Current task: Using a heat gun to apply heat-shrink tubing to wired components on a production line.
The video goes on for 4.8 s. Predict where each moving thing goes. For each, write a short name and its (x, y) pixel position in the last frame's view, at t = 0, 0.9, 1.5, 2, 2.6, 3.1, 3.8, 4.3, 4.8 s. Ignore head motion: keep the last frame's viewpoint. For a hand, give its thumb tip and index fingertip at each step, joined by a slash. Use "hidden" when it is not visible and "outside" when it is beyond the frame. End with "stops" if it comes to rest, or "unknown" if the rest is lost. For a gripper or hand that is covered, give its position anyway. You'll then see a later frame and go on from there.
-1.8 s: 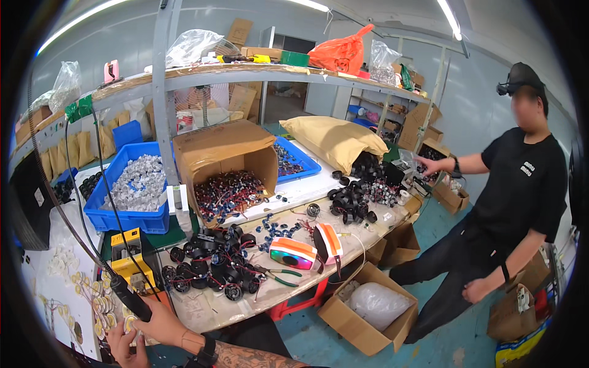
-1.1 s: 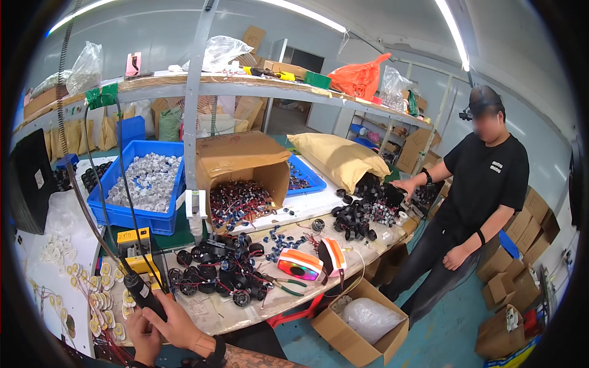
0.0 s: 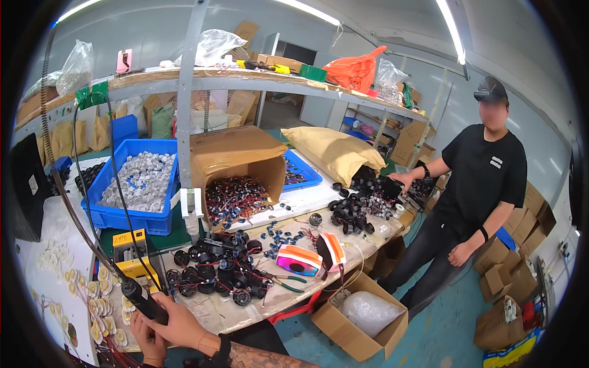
black corded electric screwdriver: (144, 302) (118, 305) (112, 267) (127, 253) (139, 263) (145, 264) (150, 270) (151, 273) (139, 263)
left hand: (158, 325)/(155, 320) (181, 338)/(175, 327) (169, 326)/(163, 316) stops
right hand: (146, 317)/(150, 298) (140, 362)/(114, 325) (107, 294)/(114, 271) (134, 248)/(124, 255) (146, 267)/(136, 266) (157, 264)/(139, 264) (160, 269)/(147, 274) (158, 275)/(148, 280) (147, 263)/(137, 264)

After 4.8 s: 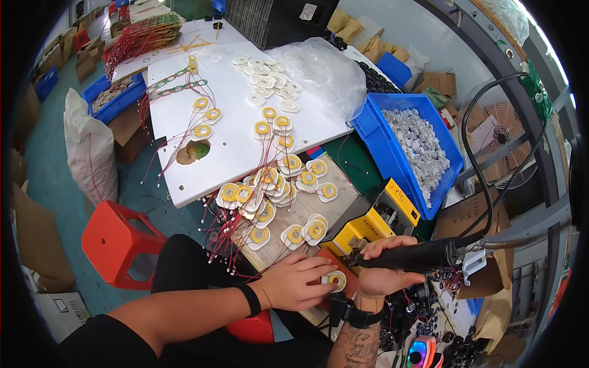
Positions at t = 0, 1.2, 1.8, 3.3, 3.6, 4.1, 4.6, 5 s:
black corded electric screwdriver: (410, 257) (403, 278) (399, 277) (385, 314) (398, 330) (406, 332) (408, 337) (409, 329)
white and yellow wired disc: (335, 281) (335, 281) hidden hidden (311, 251) (293, 240) (320, 232) (304, 244)
left hand: (320, 295)/(334, 286) (325, 293)/(334, 272) unknown
right hand: (428, 282)/(394, 241) (423, 309)/(386, 260) (418, 305)/(380, 264) (363, 342)/(375, 306) (371, 350)/(384, 321) (381, 342)/(384, 331) (383, 343)/(387, 335) (376, 338)/(383, 330)

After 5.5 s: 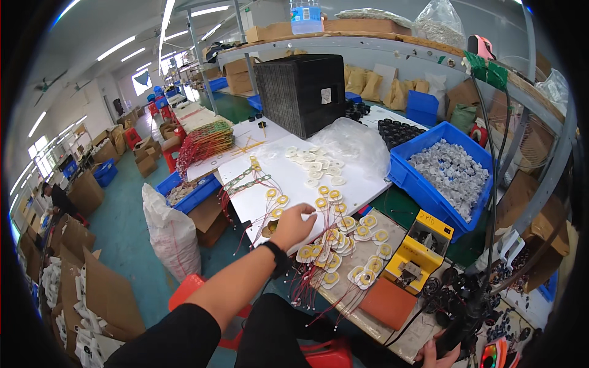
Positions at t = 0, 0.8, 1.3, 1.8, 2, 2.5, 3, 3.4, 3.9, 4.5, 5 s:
black corded electric screwdriver: (460, 327) (423, 325) (418, 321) (476, 318) (470, 283) (463, 275) (423, 282) (426, 278) (474, 225) (450, 261) (445, 268)
white and yellow wired disc: (335, 195) hidden hidden (343, 182) (368, 203) (388, 247) (343, 324) (348, 315) (382, 298) stops
left hand: (315, 217)/(312, 213) (317, 193)/(312, 194) (321, 189)/(315, 186) (342, 186)/(338, 184) (359, 217)/(356, 205) (380, 272)/(383, 253) (337, 342)/(345, 328) (343, 334)/(350, 319) (378, 313)/(386, 302) stops
right hand: (430, 339)/(437, 334) (399, 339)/(412, 328) (405, 337)/(418, 323) (482, 339)/(454, 312) (491, 305)/(454, 276) (481, 296)/(452, 266) (434, 299)/(406, 279) (442, 297)/(415, 273) (495, 233)/(473, 218) (461, 276)/(438, 254) (460, 285)/(435, 263)

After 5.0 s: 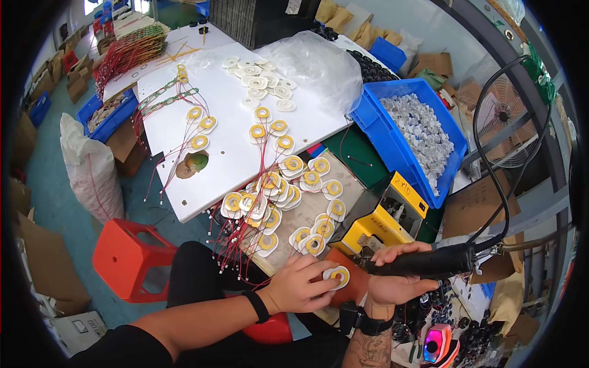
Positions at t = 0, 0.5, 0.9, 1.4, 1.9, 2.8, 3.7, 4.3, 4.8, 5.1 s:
black corded electric screwdriver: (424, 262) (417, 273) (413, 273) (445, 273) (428, 253) (410, 281) (409, 288) (404, 278) (398, 278) (440, 316)
left hand: (328, 292)/(341, 281) (328, 292)/(341, 281) (329, 292)/(341, 281) (328, 291)/(340, 281) (328, 290)/(338, 272) (330, 289)/(339, 271) (331, 288)/(339, 273) (332, 292)/(339, 272) stops
right hand: (442, 291)/(409, 249) (430, 301)/(399, 259) (428, 299)/(395, 259) (456, 305)/(427, 253) (444, 280)/(409, 242) (430, 314)/(388, 266) (425, 323)/(386, 271) (419, 308)/(383, 264) (407, 309)/(375, 263) (449, 351)/(426, 293)

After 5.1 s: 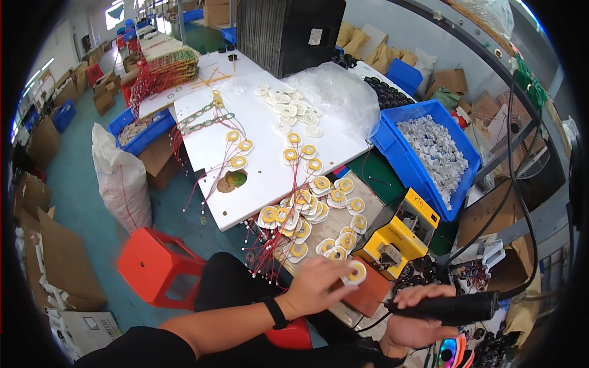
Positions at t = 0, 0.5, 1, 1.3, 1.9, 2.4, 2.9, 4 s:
black corded electric screwdriver: (446, 308) (439, 314) (433, 319) (439, 313) (442, 312) hidden hidden (446, 258)
white and yellow wired disc: (354, 272) (342, 245) stops
white and yellow wired disc: (294, 139) (294, 139) (294, 139) (294, 139) hidden hidden (298, 127) (365, 338)
left hand: (353, 292)/(354, 275) (343, 264)/(348, 245) (289, 196)/(286, 193) (284, 150)/(280, 145) (293, 142)/(288, 139) (297, 143)/(285, 140) (299, 134)/(289, 134) (354, 342)/(359, 337)
right hand: (456, 339)/(434, 289) (437, 337)/(430, 299) (431, 341)/(417, 304) (422, 341)/(414, 302) (417, 345)/(415, 303) (419, 343)/(409, 307) (418, 344)/(414, 306) (452, 278)/(431, 242)

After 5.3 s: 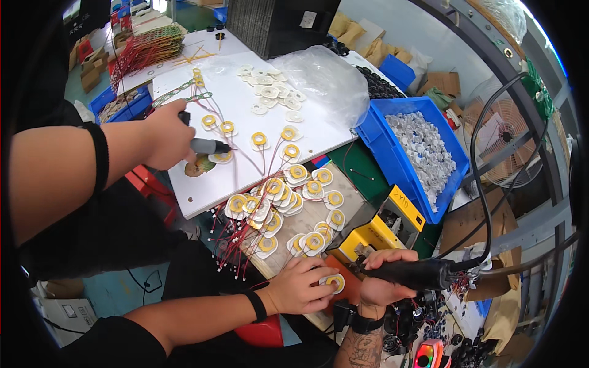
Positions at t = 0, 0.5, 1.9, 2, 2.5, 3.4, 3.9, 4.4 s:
black corded electric screwdriver: (412, 273) (415, 271) (414, 302) stops
white and yellow wired disc: (333, 283) (335, 282) (326, 272) (331, 278) (326, 273) (323, 277) (328, 278) (336, 271)
green-handled cutting pliers: hidden hidden (418, 365) (409, 366) (454, 354) hidden hidden outside
left hand: (328, 295)/(337, 287) (328, 296)/(336, 288) (317, 285)/(325, 279) (327, 290)/(335, 282) (315, 283)/(324, 277) (312, 284)/(319, 278) (323, 288)/(333, 283) (327, 283)/(335, 275)
right hand: (416, 298)/(393, 255) (419, 296)/(397, 254) (407, 365)/(410, 363) (408, 364)/(410, 363) (450, 350)/(460, 349) (326, 362)/(327, 364) (328, 355)/(331, 354) outside

